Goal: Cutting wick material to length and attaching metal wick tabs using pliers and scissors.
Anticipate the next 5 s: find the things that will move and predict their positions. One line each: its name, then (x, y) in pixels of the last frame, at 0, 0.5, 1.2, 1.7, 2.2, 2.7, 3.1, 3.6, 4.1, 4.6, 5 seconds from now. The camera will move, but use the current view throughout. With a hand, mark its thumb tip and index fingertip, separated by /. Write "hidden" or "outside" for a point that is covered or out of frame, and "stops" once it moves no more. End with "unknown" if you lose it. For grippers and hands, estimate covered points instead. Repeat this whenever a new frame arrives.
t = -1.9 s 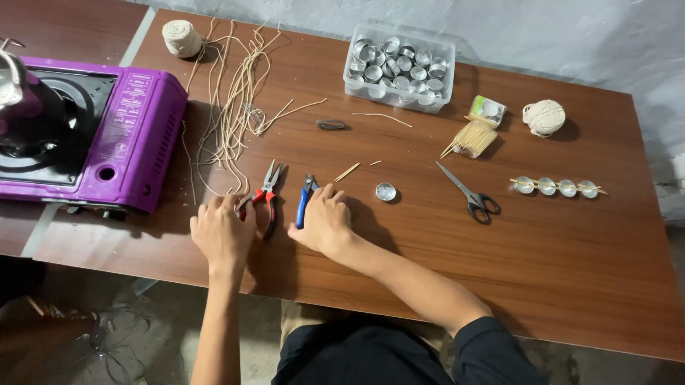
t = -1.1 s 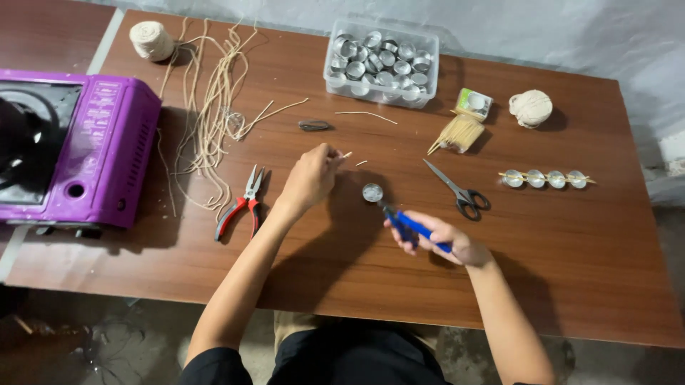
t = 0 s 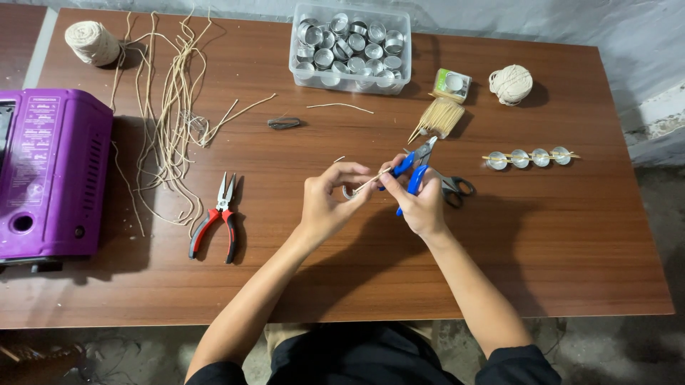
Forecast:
blue-handled cutters: (413, 169) (381, 190) (373, 189) (376, 190) (376, 189) (375, 191) (375, 191) (383, 182) (406, 181) (401, 183) (380, 194)
pair of toothpicks: (370, 181) (361, 169) (358, 165) (361, 167) (360, 166) (360, 167) (360, 168) (355, 167) (377, 184) (376, 180) (364, 166)
left hand: (376, 185)/(369, 171) (363, 171)/(362, 164) (361, 171)/(362, 165) (365, 173)/(366, 167) (364, 173)/(363, 166) (363, 174)/(362, 167) (363, 174)/(361, 167) (357, 172)/(357, 166) (378, 191)/(377, 183) (375, 187)/(372, 182) (363, 174)/(360, 161)
right hand: (380, 175)/(389, 167) (373, 192)/(366, 188) (365, 193)/(366, 195) (362, 190)/(363, 192) (368, 194)/(370, 197) (369, 193)/(371, 202) (371, 194)/(374, 202) (377, 184)/(379, 202) (383, 181)/(388, 174) (384, 180)/(388, 173) (366, 200)/(370, 190)

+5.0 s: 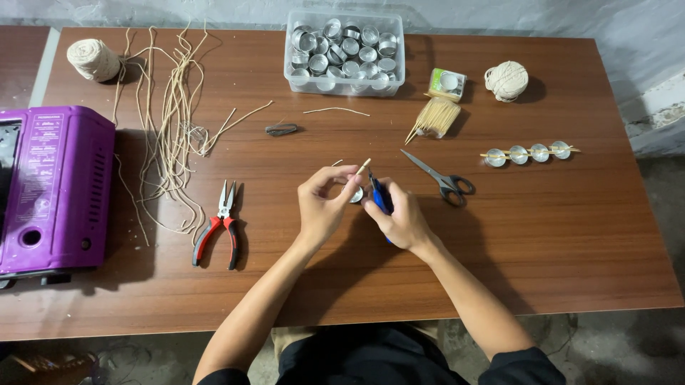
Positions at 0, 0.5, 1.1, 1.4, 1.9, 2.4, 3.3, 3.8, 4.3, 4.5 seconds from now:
blue-handled cutters: (379, 197) (397, 188) (404, 184) (403, 184) (387, 191) (383, 196) (384, 198) (384, 197) (398, 187) (399, 186)
pair of toothpicks: (361, 170) (366, 168) (382, 176) (382, 181) (365, 179) (364, 181) (363, 182) (361, 180) (329, 152) (314, 147)
left hand: (360, 178)/(357, 165) (356, 177)/(355, 167) (381, 193)/(372, 174) (382, 196)/(375, 178) (369, 190)/(370, 182) (367, 189)/(370, 185) (364, 190)/(370, 189) (361, 187)/(368, 185) (329, 161)/(332, 149) (315, 159)/(318, 146)
right hand: (365, 203)/(369, 193) (379, 188)/(380, 174) (382, 180)/(388, 173) (379, 180)/(385, 171) (369, 195)/(375, 180) (365, 200)/(370, 191) (371, 200)/(372, 205) (368, 201)/(372, 199) (389, 194)/(410, 184) (392, 195)/(414, 184)

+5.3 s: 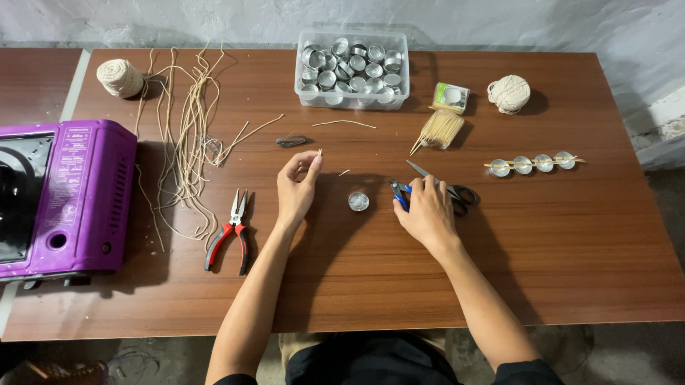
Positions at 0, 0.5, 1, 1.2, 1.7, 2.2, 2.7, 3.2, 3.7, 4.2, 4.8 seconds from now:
blue-handled cutters: (401, 196) (402, 198) (405, 199) (404, 189) (328, 196) (277, 202) stops
pair of toothpicks: (319, 155) (326, 170) (331, 187) (327, 195) (327, 195) (327, 195) (327, 195) (327, 181) (360, 183) (363, 185) (377, 189)
short wick piece: (344, 172) (344, 172) (344, 172) (344, 172) (344, 172) (344, 172) (342, 174) (379, 185) (369, 198) hidden hidden
left hand: (320, 156)/(320, 152) (328, 171)/(326, 168) (331, 192)/(320, 189) (320, 191)/(316, 185) (317, 203)/(327, 196) (271, 202)/(264, 191) (315, 197)/(305, 187) (323, 187)/(314, 183) (358, 173)/(359, 171) (356, 176)/(357, 174) (365, 184)/(363, 180)
right hand: (398, 203)/(415, 193) (394, 213)/(415, 191) (398, 212)/(416, 193) (399, 204)/(411, 182) (348, 208)/(349, 194) (362, 189)/(359, 179) (347, 174)/(347, 171) (383, 189)/(382, 181) (370, 201)/(369, 191) (371, 198)/(370, 191) (387, 192)/(385, 188)

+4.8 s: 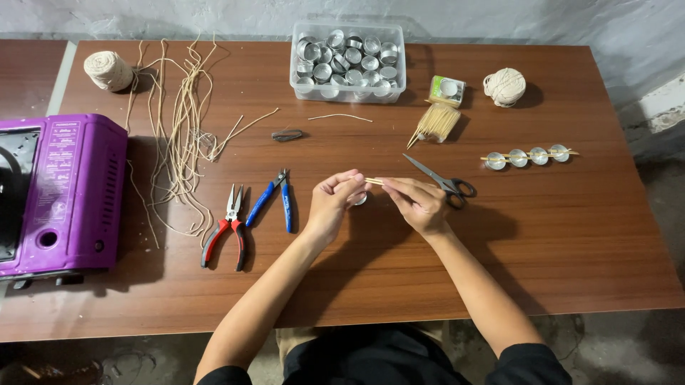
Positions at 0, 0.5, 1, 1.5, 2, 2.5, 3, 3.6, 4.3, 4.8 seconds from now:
left hand: (362, 177)/(360, 172) (371, 184)/(369, 178) (372, 185)/(366, 178) (371, 184)/(366, 178) (375, 190)/(365, 177) (375, 187)/(365, 180) (371, 185)/(365, 181) (377, 189)/(367, 186) (366, 183)/(366, 185) (365, 184)/(365, 187)
right hand: (384, 184)/(383, 180) (379, 186)/(377, 182) (374, 190)/(373, 185) (377, 184)/(373, 184) (379, 179)/(373, 191) (375, 180)/(369, 181) (376, 180)/(368, 181) (376, 179)/(368, 186) (372, 189)/(367, 187) (369, 189)/(367, 201)

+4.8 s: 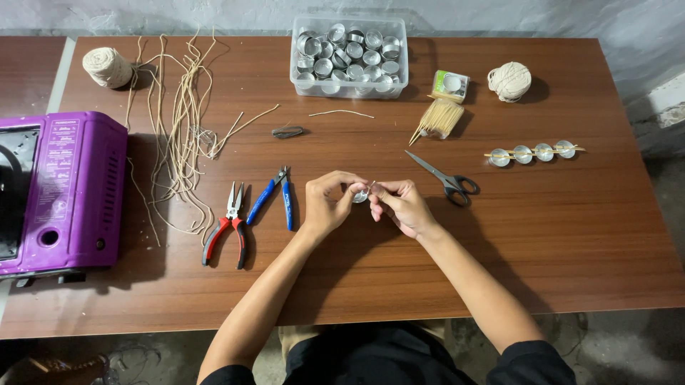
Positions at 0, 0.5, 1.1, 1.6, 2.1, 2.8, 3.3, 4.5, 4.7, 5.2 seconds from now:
short wick piece: (371, 186) (364, 174) (367, 181) (360, 186) (358, 190) stops
left hand: (366, 182)/(366, 185) (359, 172)/(359, 170) (360, 180)/(360, 181) (348, 189)/(346, 181) (348, 194)/(342, 185) (344, 197)/(337, 185) stops
right hand: (371, 186)/(369, 199) (371, 183)/(374, 172) (373, 180)/(371, 180) (366, 184)/(363, 183) (365, 189)/(363, 189) (369, 192)/(366, 191) (370, 193)/(366, 192) (371, 197)/(367, 190) (371, 198)/(367, 190) (365, 208)/(364, 183)

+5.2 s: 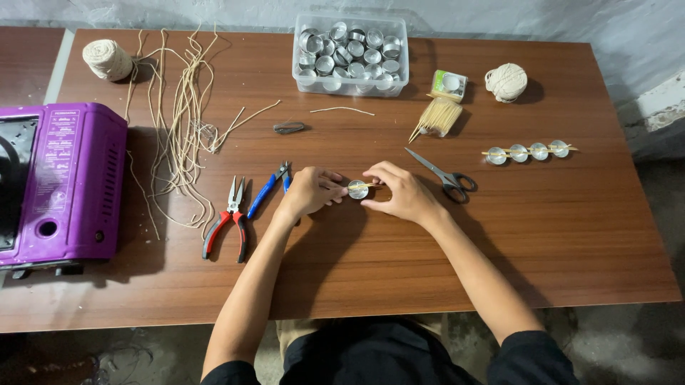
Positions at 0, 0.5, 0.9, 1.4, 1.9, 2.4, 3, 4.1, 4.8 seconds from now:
blue-handled cutters: (276, 186) (276, 186) (276, 186) (276, 186) (276, 186) (276, 186) (276, 186) (276, 186) (263, 182)
pair of toothpicks: (362, 186) (358, 187) (395, 166) (468, 150) (474, 154) stops
short wick piece: (359, 188) (358, 188) (396, 168) (467, 151) (471, 155) stops
metal tealight cup: (358, 189) (358, 189) (395, 170) (466, 153) (471, 157) stops
left hand: (343, 195)/(341, 182) (341, 200)/(335, 185) (343, 198)/(336, 185) (348, 193)/(337, 185) (348, 193)/(337, 184) (347, 192)/(337, 183) (348, 192)/(337, 184) (296, 196)/(287, 182) (289, 189)/(283, 184)
right hand: (366, 202)/(364, 178) (362, 203)/(361, 181) (398, 184)/(399, 161) (466, 169)/(470, 146) (471, 172)/(474, 151) (465, 171)/(469, 151) (469, 172)/(472, 150) (428, 181)/(429, 173) (342, 60)/(344, 50)

